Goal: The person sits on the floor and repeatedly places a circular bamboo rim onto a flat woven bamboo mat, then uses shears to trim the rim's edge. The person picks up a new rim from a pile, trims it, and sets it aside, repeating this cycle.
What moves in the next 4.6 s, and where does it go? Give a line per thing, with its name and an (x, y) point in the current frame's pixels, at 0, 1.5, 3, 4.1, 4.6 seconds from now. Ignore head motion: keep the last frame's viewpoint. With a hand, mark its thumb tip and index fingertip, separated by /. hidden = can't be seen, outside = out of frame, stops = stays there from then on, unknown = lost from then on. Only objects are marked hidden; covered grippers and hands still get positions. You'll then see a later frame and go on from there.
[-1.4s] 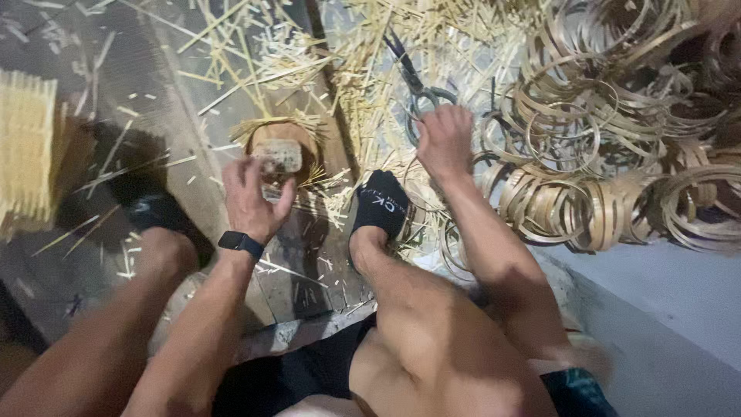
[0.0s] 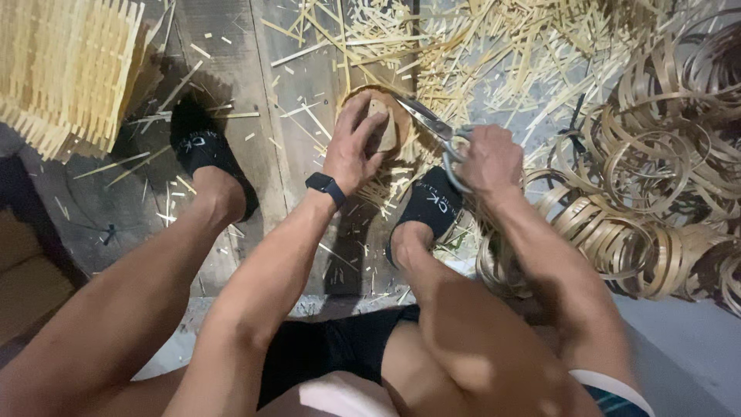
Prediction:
large metal shears: (447, 134) (435, 117) (442, 118) (440, 117) (474, 93)
round wooden mold with block handle: (375, 123) (381, 130) (365, 119) (361, 112) (369, 118)
round woven bamboo tray with rim: (375, 119) (378, 128) (364, 117) (360, 111) (366, 116)
left hand: (381, 156)/(385, 115) (384, 159)/(405, 125) (392, 142)/(371, 97) (381, 140)/(384, 101) (382, 125)/(372, 93)
right hand: (461, 152)/(477, 140) (454, 135)/(475, 117) (453, 133)/(470, 120) (457, 134)/(469, 127) (469, 123)/(492, 121)

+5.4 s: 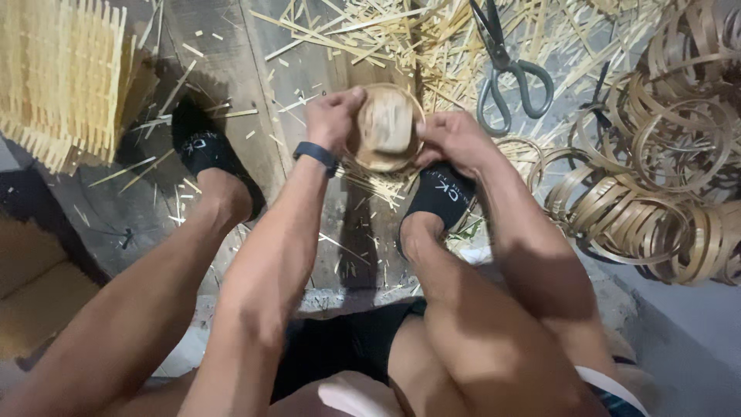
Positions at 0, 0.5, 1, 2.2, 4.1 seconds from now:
round wooden mold with block handle: (386, 127) (380, 119) (405, 126) (399, 121) (376, 107)
round woven bamboo tray with rim: (384, 127) (380, 120) (397, 116) hidden hidden
left hand: (361, 89)/(362, 94) (360, 129)/(367, 131) (391, 98)/(390, 92) (379, 102)/(382, 110) (256, 75)/(264, 81)
right hand: (417, 129)/(415, 136) (409, 136)/(411, 144) (400, 127)/(395, 127) (428, 127)/(407, 121) (455, 97)/(428, 102)

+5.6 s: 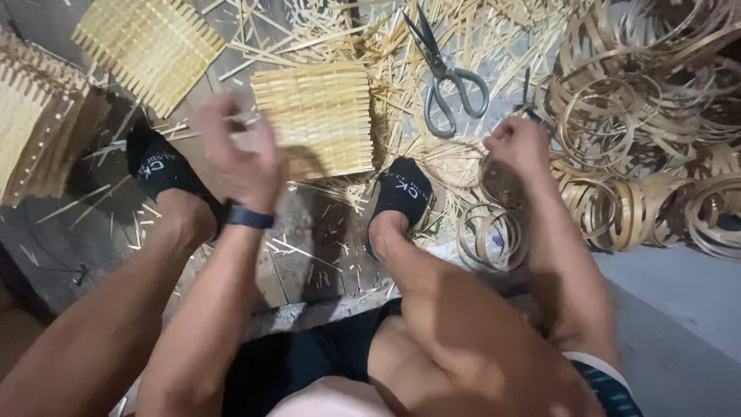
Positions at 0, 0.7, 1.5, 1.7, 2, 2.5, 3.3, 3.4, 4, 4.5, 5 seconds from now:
square woven bamboo mat: (313, 119) (313, 119) (313, 119) (313, 119) (313, 119) (313, 119) (313, 119) (313, 119) (313, 119) (328, 118) (327, 118)
circular bamboo rim: (509, 176) (401, 196) (319, 83) (324, 115) (323, 113) (338, 110) (331, 114) (331, 114) (337, 121) (344, 128) (342, 126)
left hand: (271, 122)/(247, 100) (353, 89)/(396, 114) (217, 40)/(257, 38) (258, 53)/(267, 71) (265, 51)/(257, 81) (293, 107)/(290, 98) (291, 111)/(285, 105) (292, 111)/(286, 103) (296, 114)/(291, 105) (331, 78)/(331, 77) (330, 80)/(329, 76)
right hand: (485, 139)/(495, 135) (389, 153)/(390, 134) (390, 19)/(367, 58) (377, 46)/(387, 87) (363, 60)/(385, 93) (371, 96)/(377, 91) (366, 101)/(371, 93) (365, 101)/(371, 92) (367, 101)/(369, 93) (329, 162)/(333, 174) (329, 157)/(332, 167)

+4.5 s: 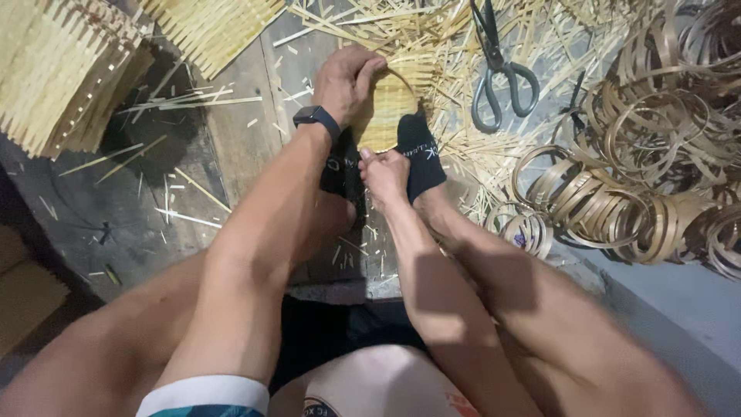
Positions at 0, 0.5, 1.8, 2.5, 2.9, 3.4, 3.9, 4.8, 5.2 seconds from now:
large metal shears: (497, 65) (497, 65) (497, 65) (496, 68) (492, 92) (427, 135) (453, 114) (453, 104) (452, 96)
round wooden mold with block handle: hidden hidden hidden (356, 99) (371, 85) (375, 92) (384, 96) (372, 95) (374, 90)
square woven bamboo mat: (388, 102) (388, 103) (393, 104) (372, 98) (394, 70) (387, 80) (396, 81) (388, 80) (389, 76)
circular bamboo rim: (382, 110) (381, 109) (379, 108) (355, 96) (371, 82) (374, 90) (383, 93) (371, 95) (374, 90)
left hand: (381, 57)/(380, 55) (380, 59)/(378, 55) (386, 54)/(376, 52) (350, 129)/(337, 99) (389, 113)/(370, 63) (387, 121)/(361, 73) (397, 120)/(378, 74) (391, 123)/(386, 68) (391, 124)/(400, 81)
right hand: (359, 143)/(361, 156) (361, 138)/(362, 149) (397, 69)/(400, 85) (489, 98)/(505, 82) (474, 127)/(484, 111) (412, 152)/(417, 167) (453, 134)/(474, 122) (465, 116)/(473, 103) (460, 113)/(470, 101)

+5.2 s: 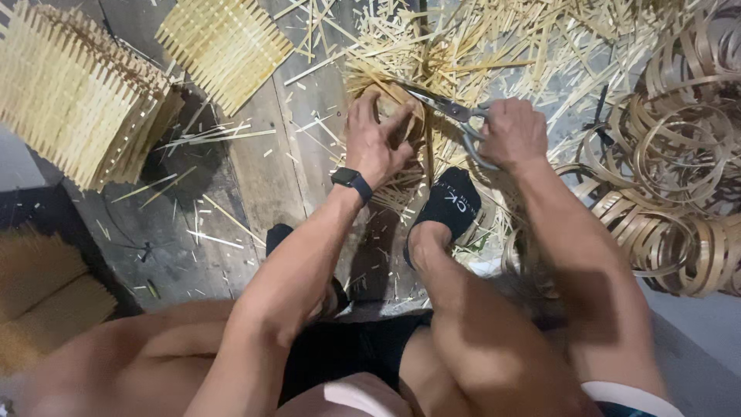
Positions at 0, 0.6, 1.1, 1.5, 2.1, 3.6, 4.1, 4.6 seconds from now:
large metal shears: (465, 117) (463, 117) (455, 110) (453, 115) (462, 116) (520, 96) stops
round wooden mold with block handle: (387, 115) (381, 119) (387, 121) (385, 123) (386, 119) (399, 153) (388, 146) (388, 150)
square woven bamboo mat: (384, 108) (380, 113) (387, 118) (385, 121) (386, 117) (398, 151) (387, 147) (388, 150)
circular bamboo rim: (387, 115) (381, 118) (387, 120) (385, 123) (386, 119) (398, 151) (387, 147) (388, 150)
left hand: (405, 147)/(411, 105) (406, 151)/(393, 97) (396, 149)/(403, 105) (405, 148)/(413, 114) (386, 160)/(409, 130) (391, 111)/(389, 107) (348, 133)/(363, 133) (368, 169)/(373, 162)
right hand: (479, 131)/(490, 119) (477, 137)/(490, 112) (469, 132)/(487, 114) (473, 136)/(484, 121) (486, 133)/(490, 126) (427, 132)/(431, 138) (425, 147)/(421, 149) (416, 162)/(419, 169)

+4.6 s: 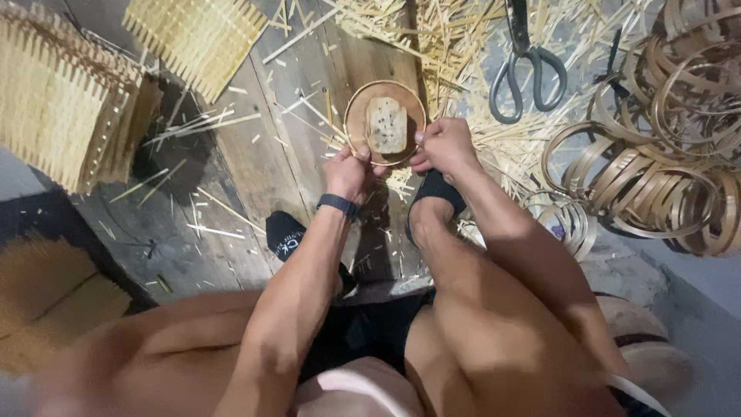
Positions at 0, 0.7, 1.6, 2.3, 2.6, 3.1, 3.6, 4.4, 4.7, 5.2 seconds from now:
round wooden mold with block handle: (386, 123) (401, 108) (408, 103) (380, 102) (379, 102) hidden hidden hidden hidden hidden
square woven bamboo mat: (386, 123) (393, 98) hidden hidden hidden hidden hidden hidden hidden hidden
square woven bamboo mat: (195, 34) (195, 34) (195, 34) (193, 8) (215, 0) (373, 95) (357, 101) (372, 132) stops
circular bamboo rim: (386, 123) (393, 98) hidden hidden hidden hidden hidden hidden hidden hidden
circular bamboo rim: hidden hidden hidden hidden hidden hidden hidden (701, 49) (457, 105) (379, 165)
left hand: (367, 146)/(372, 138) (381, 71)/(384, 69) (381, 72)/(389, 83) (241, 43)/(224, 30) (249, 51)/(243, 22) (348, 109)/(334, 96) (322, 116)/(313, 110) (316, 62)/(297, 38) (449, 75)/(459, 46) (256, 1)/(303, 100)
right hand: (416, 133)/(420, 140) (404, 112)/(414, 107) (444, 92)/(424, 86) (415, 103)/(410, 104) (439, 84)/(428, 84) (415, 104)/(418, 94) (390, 107)/(405, 97) (657, 70)/(664, 54) (495, 78)/(512, 51) (321, 105)/(331, 97)

